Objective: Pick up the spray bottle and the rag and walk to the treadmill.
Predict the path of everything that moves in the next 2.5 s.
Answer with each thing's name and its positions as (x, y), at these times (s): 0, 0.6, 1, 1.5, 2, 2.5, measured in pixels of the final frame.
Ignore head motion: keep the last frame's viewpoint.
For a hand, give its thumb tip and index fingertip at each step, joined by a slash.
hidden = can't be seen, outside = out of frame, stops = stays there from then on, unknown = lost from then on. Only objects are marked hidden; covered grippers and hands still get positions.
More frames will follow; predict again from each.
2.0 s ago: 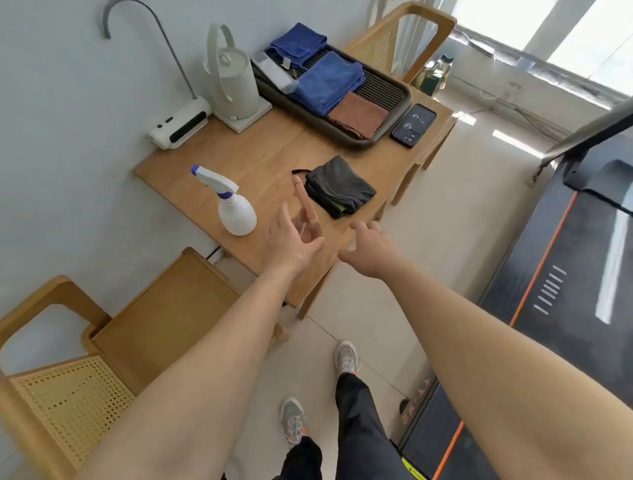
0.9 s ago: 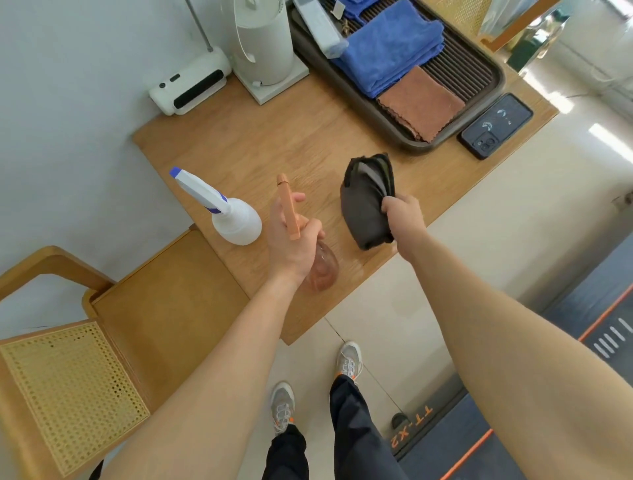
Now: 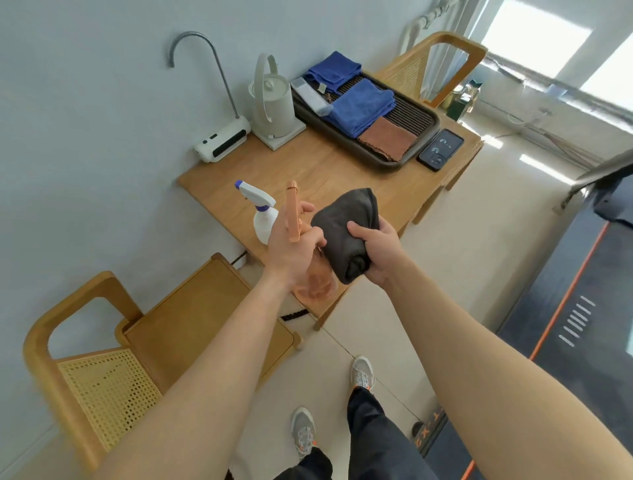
translucent orange spray bottle: (311, 265) (365, 394) outside outside outside outside
dark grey rag with green lining: (347, 232) (431, 421) outside outside outside outside
left hand: (321, 236)/(316, 210) (377, 370)/(370, 321) outside outside outside outside
right hand: (346, 226)/(351, 213) (420, 379)/(422, 363) outside outside outside outside

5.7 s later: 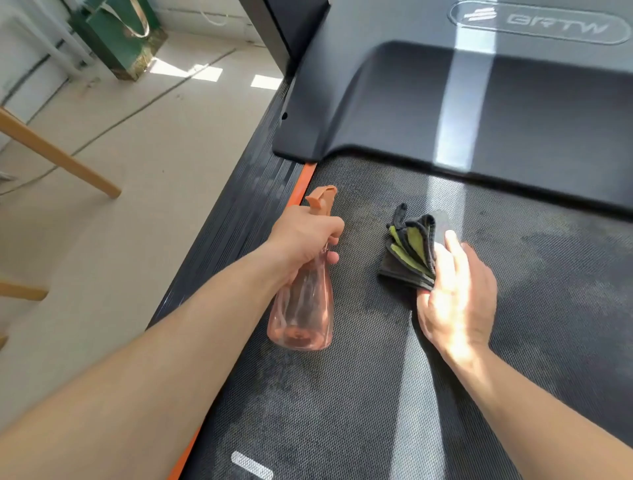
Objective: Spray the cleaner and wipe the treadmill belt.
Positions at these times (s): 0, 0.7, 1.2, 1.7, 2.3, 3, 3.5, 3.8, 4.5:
translucent orange spray bottle: (307, 287) (270, 277) (263, 278) (274, 293) (288, 313) (275, 341) (265, 348) (256, 337) (237, 333)
dark grey rag with green lining: (417, 252) (358, 206) (335, 238) (344, 273) (357, 290) (442, 229) (434, 218) (362, 209) (321, 314)
left hand: (335, 232)/(335, 229) (290, 225)/(296, 213) (286, 230)/(292, 216) (311, 244)/(314, 223) (326, 262)/(331, 242) (320, 299)/(323, 294) (316, 302)/(315, 299) (295, 288)/(298, 276) (277, 278)/(280, 265)
right hand: (438, 284)/(441, 246) (346, 244)/(339, 204) (345, 277)/(323, 242) (359, 315)/(331, 276) (385, 325)/(354, 283) (441, 270)/(451, 222) (430, 245)/(433, 204) (354, 244)/(344, 201) (352, 340)/(312, 316)

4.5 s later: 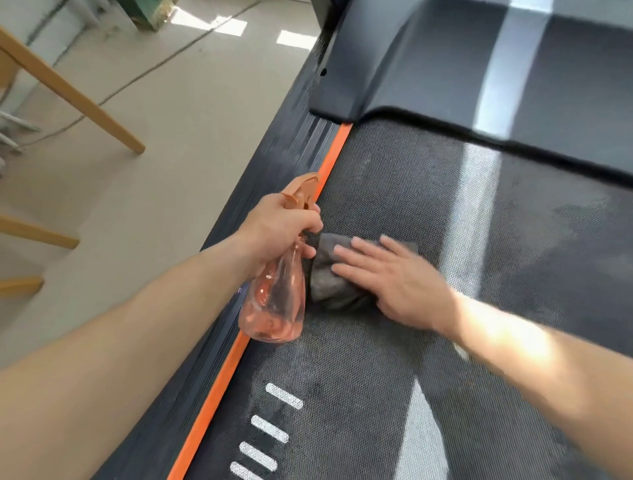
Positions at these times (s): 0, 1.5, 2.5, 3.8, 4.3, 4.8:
translucent orange spray bottle: (280, 277) (262, 306) (230, 417) (233, 351) (237, 364) (233, 364)
dark grey rag with green lining: (351, 270) (364, 238) (395, 354) (314, 337) (304, 417) (329, 299)
left hand: (320, 228)/(321, 218) (302, 267)/(309, 254) (275, 360)/(277, 357) (262, 298)/(269, 283) (272, 311)/(276, 296) (264, 313)/(271, 296)
right hand: (380, 295)/(342, 272) (367, 274)/(350, 234) (395, 417)/(388, 350) (336, 369)/(306, 328) (315, 457)/(283, 411) (325, 346)/(315, 299)

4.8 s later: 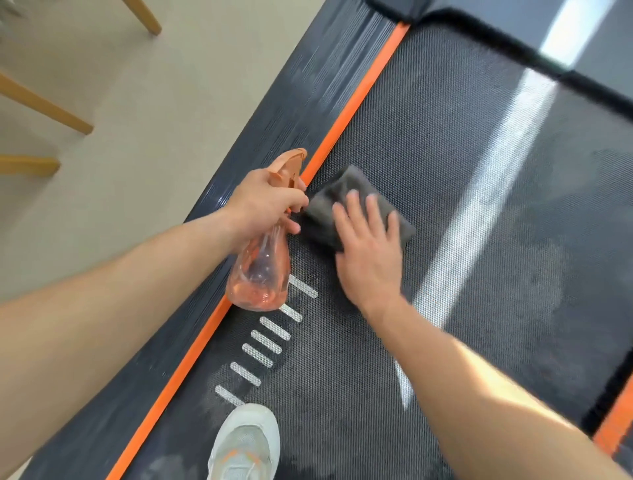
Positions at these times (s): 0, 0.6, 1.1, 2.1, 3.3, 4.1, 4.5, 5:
translucent orange spray bottle: (266, 247) (260, 213) (270, 216) (264, 231) (287, 237) (414, 196) (461, 185) (470, 180)
dark grey rag with green lining: (354, 210) (377, 199) (370, 187) (317, 309) (415, 154) (599, 165) (624, 195) (626, 194)
left hand: (302, 206)/(304, 195) (286, 168)/(291, 147) (301, 173)/(304, 163) (292, 185)/(297, 174) (322, 196)/(328, 181) (461, 163)/(477, 152) (508, 156)/(514, 153) unknown
right hand: (343, 251)/(341, 208) (417, 177)/(421, 148) (338, 199)/(374, 154) (289, 344)/(305, 275) (376, 167)/(418, 128) (565, 174)/(615, 140) (579, 203)/(632, 183) (584, 203)/outside

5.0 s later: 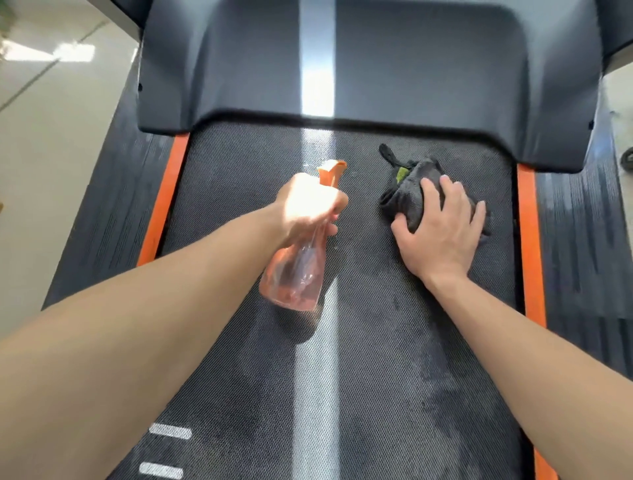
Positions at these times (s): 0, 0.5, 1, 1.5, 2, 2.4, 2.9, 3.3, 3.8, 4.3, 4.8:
translucent orange spray bottle: (288, 242) (295, 234) (279, 244) (223, 261) (220, 268) (200, 250) (203, 270) (202, 288) (179, 335) (201, 350) (273, 340)
dark grey rag with green lining: (427, 196) (442, 205) (429, 206) (310, 187) (364, 156) (287, 201) (336, 162) (289, 353) (343, 197) (325, 267) (347, 381)
right hand: (401, 216)/(430, 184) (418, 219)/(454, 195) (404, 222)/(431, 192) (284, 218)/(284, 177) (338, 173)/(345, 137) (263, 238)/(254, 200) (311, 185)/(312, 150) (288, 394)/(261, 352) (316, 226)/(322, 185) (312, 299)/(299, 258) (341, 419)/(328, 372)

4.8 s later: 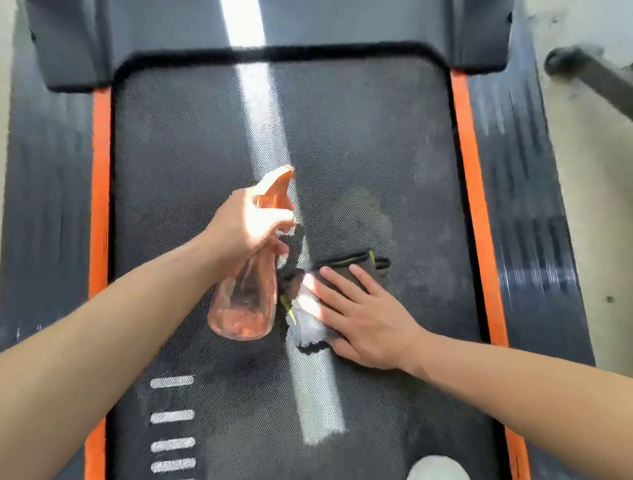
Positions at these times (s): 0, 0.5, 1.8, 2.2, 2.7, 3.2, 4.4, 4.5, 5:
translucent orange spray bottle: (251, 272) (355, 216) (314, 171) (248, 185) (266, 187) (281, 204) (350, 251) (341, 256) (342, 295)
dark grey rag with green lining: (328, 300) (413, 261) (420, 147) (356, 102) (385, 94) (400, 107) (404, 296) (402, 304) (406, 343)
left hand: (292, 219)/(300, 180) (403, 180)/(407, 166) (356, 123)/(349, 117) (284, 134)/(286, 91) (297, 139)/(303, 102) (327, 162)/(334, 142) (400, 220)/(403, 206) (390, 223)/(395, 219) (400, 272)/(396, 259)
right hand: (329, 332)/(310, 297) (384, 291)/(389, 244) (388, 166)/(408, 132) (328, 134)/(329, 89) (353, 122)/(359, 79) (370, 139)/(380, 97) (375, 334)/(375, 279) (371, 340)/(373, 287) (373, 375)/(383, 322)

